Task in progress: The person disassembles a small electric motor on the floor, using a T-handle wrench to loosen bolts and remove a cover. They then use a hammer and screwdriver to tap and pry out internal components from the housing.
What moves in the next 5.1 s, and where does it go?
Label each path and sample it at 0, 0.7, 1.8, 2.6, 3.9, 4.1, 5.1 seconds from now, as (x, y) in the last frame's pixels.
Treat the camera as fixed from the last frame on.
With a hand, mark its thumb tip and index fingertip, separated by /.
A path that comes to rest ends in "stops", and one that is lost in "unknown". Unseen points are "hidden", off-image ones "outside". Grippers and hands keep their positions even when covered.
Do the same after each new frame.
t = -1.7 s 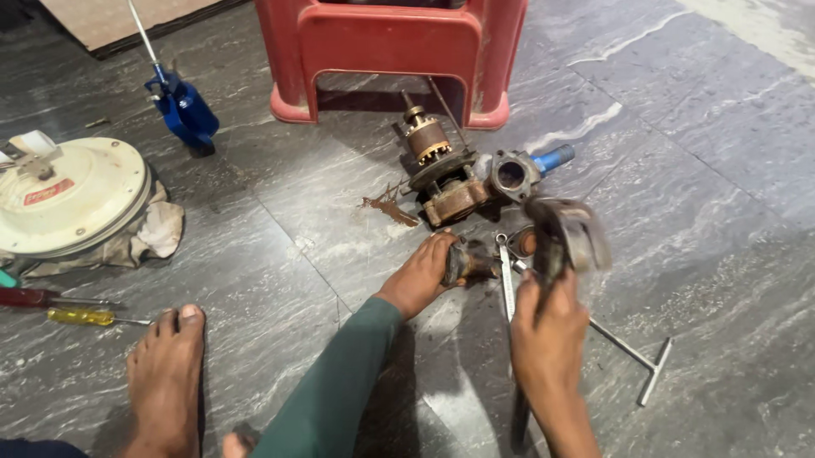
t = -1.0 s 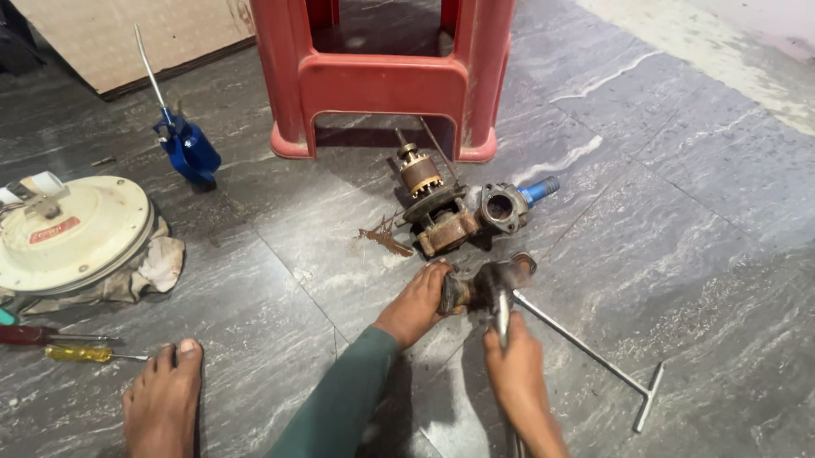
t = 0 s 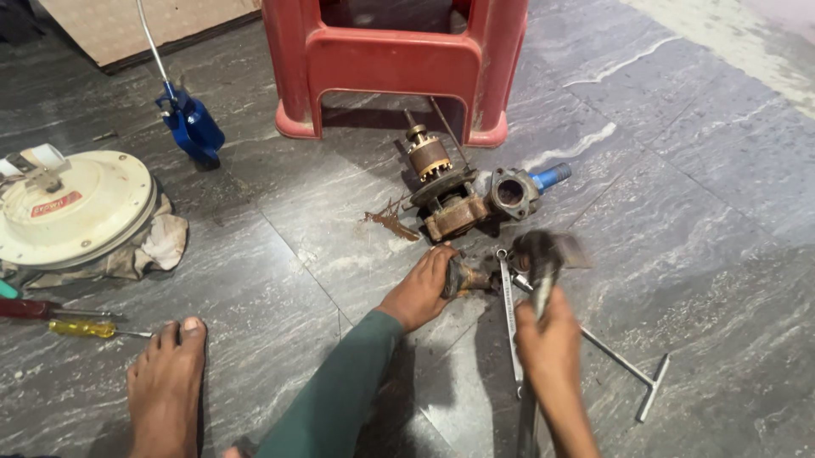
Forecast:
claw hammer with steel handle: (542, 288) (502, 304) (537, 299) (518, 316) (481, 323) (490, 336) (505, 320)
small rusty flanged pipe fitting: (467, 276) (463, 274) (463, 277) (464, 276) (453, 264) (449, 262) (444, 279)
left hand: (455, 293)/(453, 249) (453, 293)/(456, 247) (442, 297)/(457, 251) (446, 294)/(453, 250) (459, 278)/(444, 246) (462, 275)/(444, 245) (165, 343)/(187, 307)
right hand: (526, 310)/(534, 308) (486, 321)/(486, 312) (506, 317)/(513, 312) (496, 339)/(503, 334) (471, 313)/(479, 282) (471, 356)/(505, 362) (495, 327)/(516, 338)

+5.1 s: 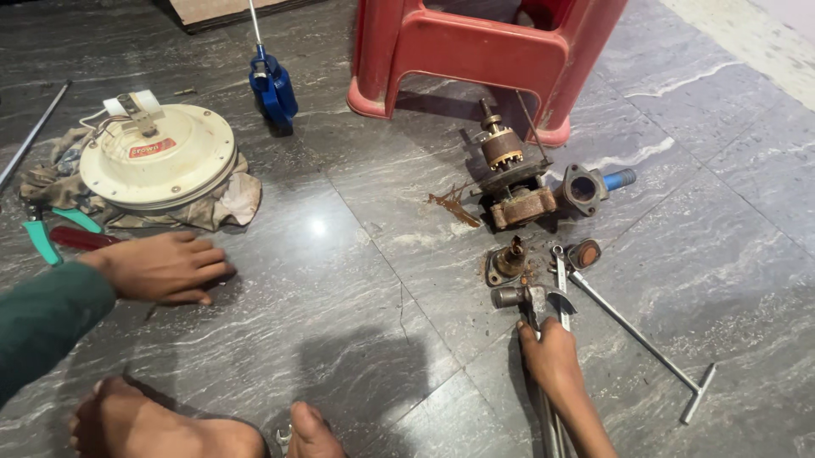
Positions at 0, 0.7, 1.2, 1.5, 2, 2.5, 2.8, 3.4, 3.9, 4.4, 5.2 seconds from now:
yellow-handled screwdriver: hidden (512, 266) (529, 267) (577, 266) (565, 272) (563, 275) (569, 275) (566, 269) (567, 269) (559, 271) (558, 272)
left hand: (210, 299)/(231, 268) (473, 224)/(474, 224) (472, 233)/(469, 230) (495, 276)/(478, 246) (498, 266)/(490, 233) (504, 275)/(487, 233) (499, 260)/(481, 235) (487, 251)/(480, 231) (505, 270)/(478, 229) (499, 268)/(486, 225) (506, 280)/(493, 234)
right hand: (523, 324)/(541, 337) (505, 323)/(518, 337) (530, 276)/(534, 265) (572, 274)/(583, 266) (562, 279)/(568, 267) (553, 280)/(565, 269) (553, 281)/(568, 273) (558, 271)/(566, 267) (552, 269)/(563, 268) (551, 272)/(563, 270) (560, 271)/(564, 274)

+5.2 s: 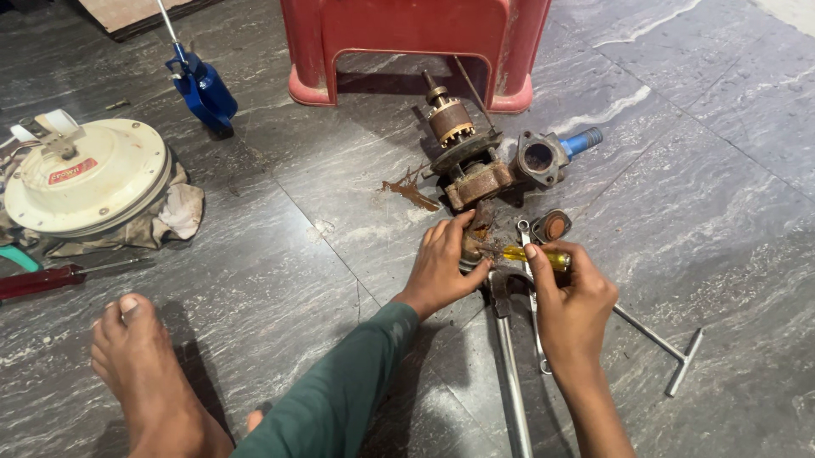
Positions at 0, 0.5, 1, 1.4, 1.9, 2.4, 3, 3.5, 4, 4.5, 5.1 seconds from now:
yellow-handled screwdriver: (514, 253) (513, 252) (514, 251) (511, 249) (512, 249) (503, 225) (494, 229) (493, 228) (494, 228) (494, 222) (501, 218)
small rusty flanged pipe fitting: (476, 239) (479, 235) (478, 233) (481, 231) (484, 231) (483, 227) (481, 235) (467, 239) (472, 253) (476, 252) (484, 255)
left hand: (485, 261)/(468, 213) (484, 254)/(470, 213) (483, 254)/(467, 217) (485, 254)/(470, 214) (488, 255)/(475, 213) (489, 252)/(477, 210) (492, 245)/(488, 205) (502, 252)/(472, 208) (476, 244)/(491, 223) (494, 248)/(489, 217) (488, 241)/(492, 217)
right hand: (533, 248)/(539, 249) (528, 249)/(538, 248) (528, 248)/(540, 246) (525, 247)/(540, 245) (526, 246)/(542, 245) (505, 208)/(528, 210) (497, 219)/(520, 215) (492, 217)/(516, 217) (489, 221)/(512, 221) (487, 216)/(508, 210) (482, 221)/(509, 217)

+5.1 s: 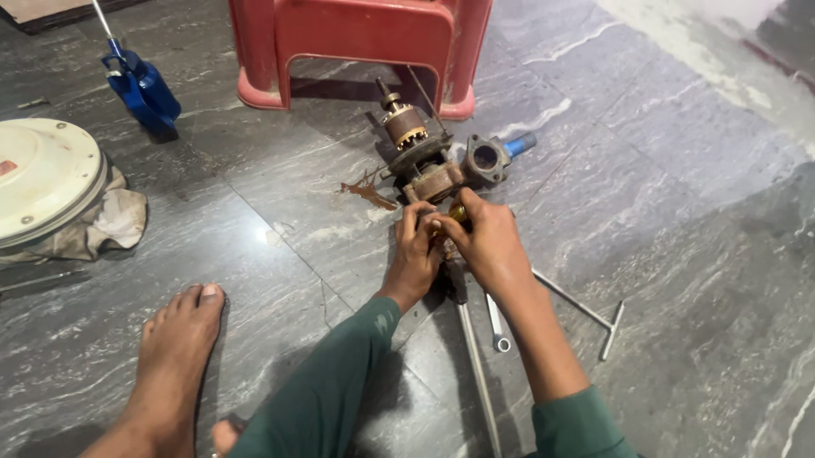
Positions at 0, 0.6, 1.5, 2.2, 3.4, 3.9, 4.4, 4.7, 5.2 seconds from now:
claw hammer with steel handle: (461, 307) (463, 294) (518, 215) (533, 209) (507, 252) (483, 282) (480, 287) (483, 324) (483, 324)
yellow-handled screwdriver: (452, 216) (441, 218) (435, 214) (445, 218) (395, 219) (367, 217) (392, 229) (437, 240) (459, 240)
small rusty flanged pipe fitting: (442, 248) (428, 236) (428, 236) (428, 236) (428, 236) (428, 236) (428, 236) (427, 233) (425, 229)
left hand: (441, 239)/(443, 216) (441, 229)/(440, 214) (430, 229)/(433, 211) (434, 235)/(441, 217) (403, 215)/(403, 204) (388, 221)/(391, 217) (404, 224)/(402, 216) (443, 250)/(432, 231) (443, 246)/(404, 200)
right hand: (436, 219)/(460, 214) (447, 304)/(453, 298) (489, 211)/(495, 231) (510, 215)/(518, 230) (494, 254)/(499, 277) (474, 275)/(468, 297) (456, 284)/(473, 302) (436, 264)/(460, 227) (462, 231)/(470, 223)

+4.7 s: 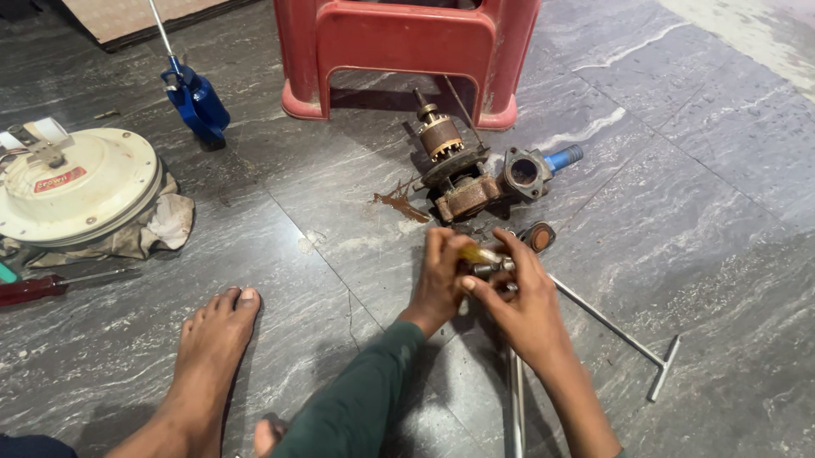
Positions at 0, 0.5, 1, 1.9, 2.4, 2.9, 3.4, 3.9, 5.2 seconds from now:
claw hammer with steel handle: (516, 356) (516, 356) (516, 356) (516, 356) (516, 356) (516, 356) (522, 304) (551, 265) (542, 233)
yellow-handled screwdriver: (472, 253) (495, 255) (492, 253) (490, 242) (479, 227) (480, 236) (494, 239) (479, 237) (488, 230)
small rusty flanged pipe fitting: (457, 247) (459, 243) (462, 242) (462, 243) (462, 249) (465, 261) hidden hidden hidden
left hand: (478, 264)/(467, 243) (478, 259)/(440, 210) (475, 256)/(456, 228) (477, 254)/(457, 229) (475, 247)/(452, 210) (472, 250)/(474, 229) (483, 252)/(486, 231) (471, 247)/(478, 226) (480, 247)/(485, 227)
right hand: (468, 279)/(496, 242) (498, 246)/(507, 238) (491, 248)/(502, 246) (483, 240)/(500, 241) (461, 230)/(480, 224) (463, 239)/(494, 220) (506, 305)/(514, 312) (523, 276)/(538, 253) (535, 232)/(544, 244)

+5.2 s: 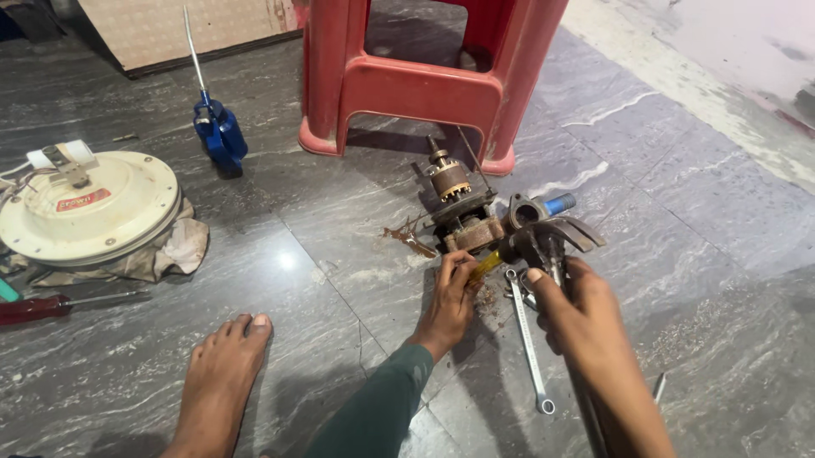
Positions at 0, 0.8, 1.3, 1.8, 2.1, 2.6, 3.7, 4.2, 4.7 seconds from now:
claw hammer with steel handle: (555, 274) (566, 261) (580, 292) (508, 324) (523, 432) stops
yellow-handled screwdriver: (484, 266) (481, 270) (480, 265) (419, 243) (452, 270) (496, 282) (479, 288) stops
left hand: (476, 282)/(481, 262) (468, 287)/(480, 265) (474, 280)/(476, 264) (431, 262)/(437, 263) (455, 283)/(454, 272) (428, 271)/(432, 257) (434, 276)/(449, 258) (437, 270)/(442, 255) (471, 302)/(471, 270)
right hand: (534, 271)/(540, 281) (544, 262)/(550, 262) (569, 288)/(565, 298) (504, 324)/(512, 351) (483, 287)/(491, 268) (497, 286)/(505, 264) (479, 293)/(487, 274) (471, 291)/(478, 277) (481, 288)/(490, 283)

